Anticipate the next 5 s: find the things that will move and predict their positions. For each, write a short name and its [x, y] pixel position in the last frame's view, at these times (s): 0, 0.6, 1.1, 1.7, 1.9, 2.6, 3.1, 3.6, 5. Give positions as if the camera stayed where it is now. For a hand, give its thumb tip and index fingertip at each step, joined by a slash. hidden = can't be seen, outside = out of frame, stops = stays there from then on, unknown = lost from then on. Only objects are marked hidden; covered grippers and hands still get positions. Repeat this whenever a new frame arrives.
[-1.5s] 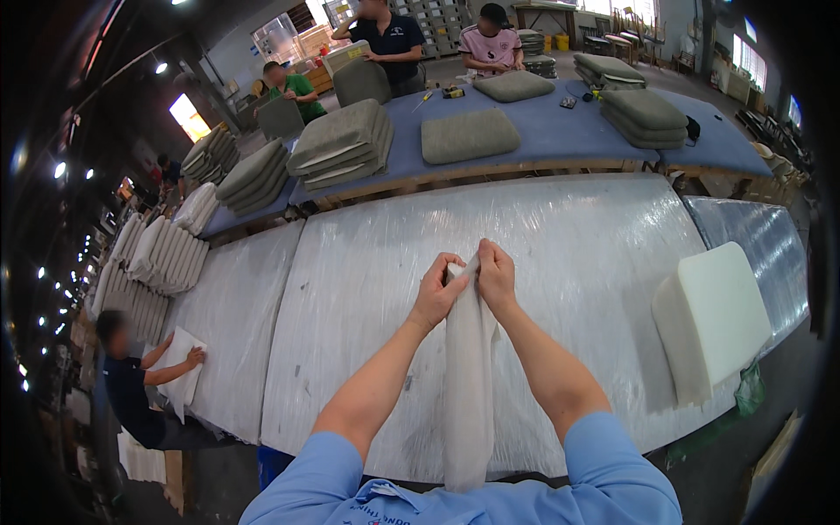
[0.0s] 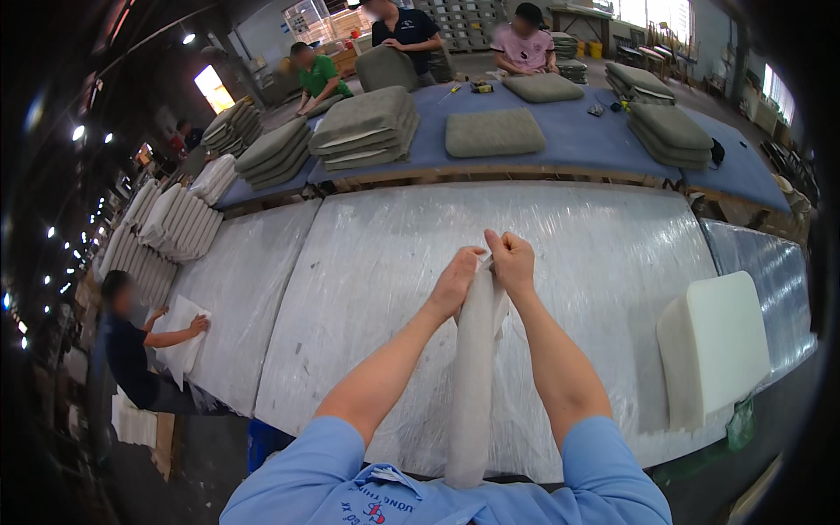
light gray fabric-covered seat cushion: [474, 364] [474, 371] [476, 370] [479, 371] [478, 372] [484, 371] [485, 366] [495, 362] [482, 365]
left hand: [474, 254]/[484, 251] [466, 272]/[470, 267] [468, 263]/[476, 269] [471, 276]/[473, 274] [474, 277]/[475, 274] [476, 276]/[476, 275] [469, 259]/[470, 274] [478, 248]/[483, 269] [496, 270]/[471, 244]
right hand: [488, 233]/[498, 255] [493, 269]/[483, 260] [491, 276]/[480, 268] [493, 274]/[486, 269] [493, 272]/[486, 269] [498, 266]/[493, 269] [498, 261]/[493, 273] [505, 250]/[498, 263] [480, 249]/[478, 265]

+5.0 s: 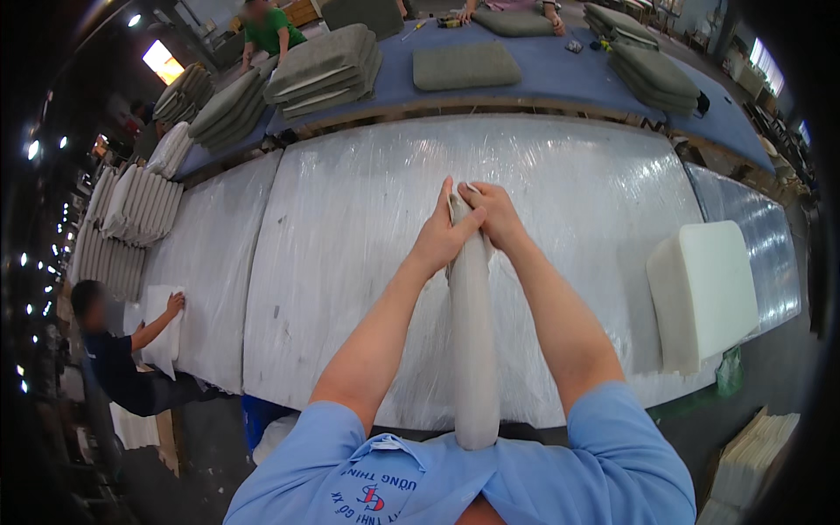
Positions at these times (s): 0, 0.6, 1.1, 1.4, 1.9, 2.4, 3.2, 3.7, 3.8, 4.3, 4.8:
light gray fabric-covered seat cushion: [472, 312] [443, 323] [446, 354] [454, 347] [451, 334] [435, 350] [425, 342] [434, 336] [438, 335] stops
left hand: [481, 207]/[448, 180] [409, 204]/[410, 210] [361, 348]/[370, 345] [382, 371]/[394, 366] [444, 354]/[439, 319] [442, 395]/[415, 341] [407, 325]/[401, 283] [427, 251]/[404, 220] [430, 242]/[408, 215] [427, 228]/[425, 202] [428, 212]/[442, 219]
right hand: [460, 184]/[458, 202] [535, 236]/[530, 244] [565, 314]/[535, 310] [575, 284]/[532, 281] [514, 386]/[503, 356] [462, 418]/[465, 347] [432, 345]/[441, 293] [443, 251]/[443, 222] [446, 234]/[450, 208] [452, 195]/[449, 202] [423, 186]/[445, 205]

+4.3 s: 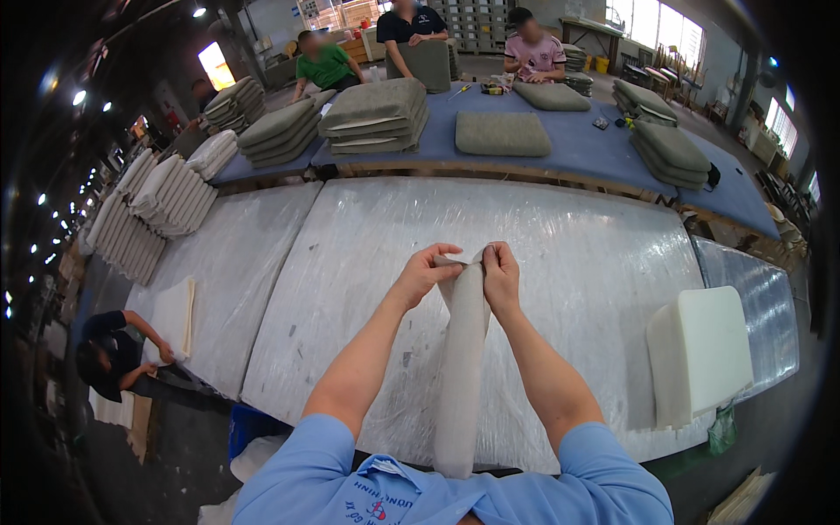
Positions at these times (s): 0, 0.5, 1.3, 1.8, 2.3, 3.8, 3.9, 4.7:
light gray fabric-covered seat cushion: [462, 364] [457, 362] [469, 362] [489, 372] [504, 377] [464, 454] [463, 454] [477, 443]
left hand: [460, 271]/[460, 249] [463, 257]/[473, 266] [471, 252]/[482, 264] [481, 297]/[474, 281] [437, 394]/[448, 405] [450, 418]/[444, 400] [450, 416]/[444, 399] [461, 387]/[460, 379]
right hand: [485, 246]/[481, 252] [461, 235]/[477, 255] [472, 238]/[481, 249] [538, 257]/[550, 254] [528, 422]/[565, 376] [497, 391]/[500, 378] stops

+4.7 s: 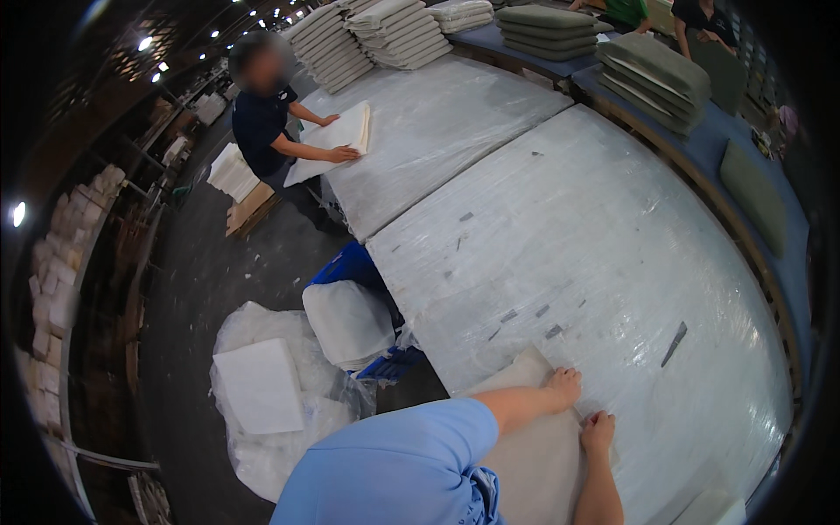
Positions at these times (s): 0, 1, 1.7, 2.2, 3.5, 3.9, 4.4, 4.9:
light gray fabric-covered seat cushion: [528, 453] [549, 442] [541, 442] [538, 449] [516, 454] [518, 452] [518, 455] [525, 452]
left hand: [568, 396]/[572, 388] [578, 396]/[581, 392] [586, 391]/[583, 389] [553, 376]/[555, 375] [529, 360]/[528, 359] [530, 361]/[527, 359] [543, 355]/[526, 356] [544, 352]/[527, 355]
right hand: [586, 423]/[591, 417] [603, 406]/[603, 414] [600, 405]/[603, 411] [612, 415]/[612, 422] [618, 420]/[615, 424] [620, 415]/[617, 418] stops

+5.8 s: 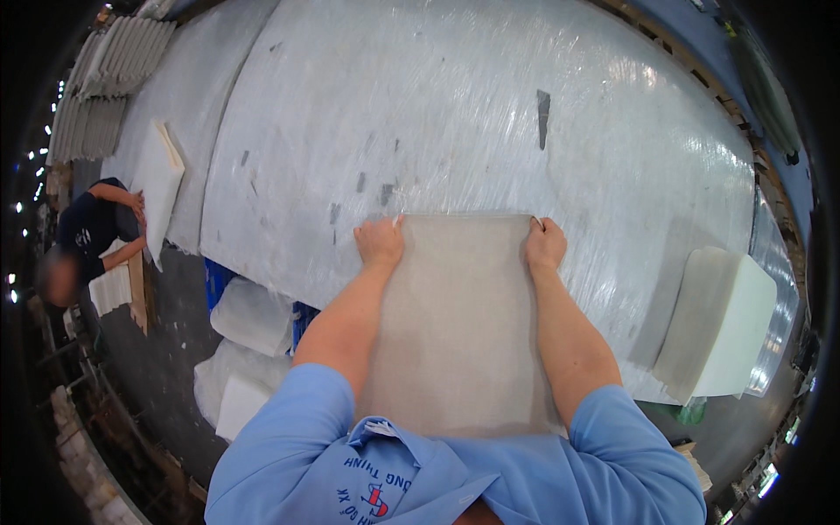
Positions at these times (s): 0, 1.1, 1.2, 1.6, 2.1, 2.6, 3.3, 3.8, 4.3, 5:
light gray fabric-covered seat cushion: [459, 325] [446, 346] [454, 331] [471, 309] [460, 311] [405, 345] [415, 292] [421, 288] [443, 291] [502, 349]
left hand: [401, 217]/[389, 231] [307, 342]/[344, 337] [297, 317]/[338, 315] [269, 288]/[317, 282] [383, 232]/[395, 182] [398, 409]/[373, 346] [435, 374]/[382, 315] [396, 256]/[373, 203] [356, 202]/[423, 170] [451, 395]/[451, 284]
right hand: [535, 216]/[536, 225] [632, 356]/[589, 345] [636, 330]/[588, 324] [613, 275]/[566, 283] [537, 373]/[505, 325] [441, 395]/[431, 332] [469, 320]/[456, 275] [450, 281]/[435, 232] [465, 240]/[441, 160] [550, 398]/[547, 280]

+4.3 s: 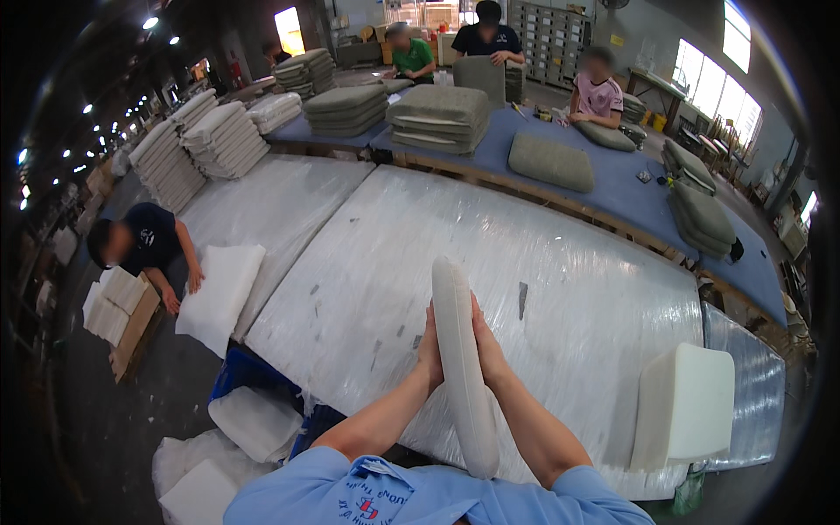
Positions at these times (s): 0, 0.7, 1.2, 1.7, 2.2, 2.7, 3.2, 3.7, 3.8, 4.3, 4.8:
light gray fabric-covered seat cushion: [461, 361] [496, 344] [498, 333] [512, 372] [513, 370] [516, 356] [525, 342] [528, 337] [529, 340] [514, 345] [528, 341]
left hand: [426, 308]/[454, 306] [477, 356]/[476, 319] [496, 400]/[503, 354] [522, 373]/[519, 361] [541, 386]/[551, 375] [548, 388]/[571, 366] [568, 367]/[571, 357] [571, 367]/[575, 356] [571, 375]/[583, 355] [556, 392]/[558, 370] [568, 383]/[585, 356]
right hand: [479, 310]/[466, 295] [520, 361]/[511, 323] [513, 403]/[510, 359] [505, 443]/[538, 405] [582, 395]/[587, 382] [563, 392]/[584, 375] [571, 376]/[584, 365] [579, 371]/[583, 366] [578, 373]/[582, 369] [581, 370]/[582, 382] [580, 378]/[590, 366]

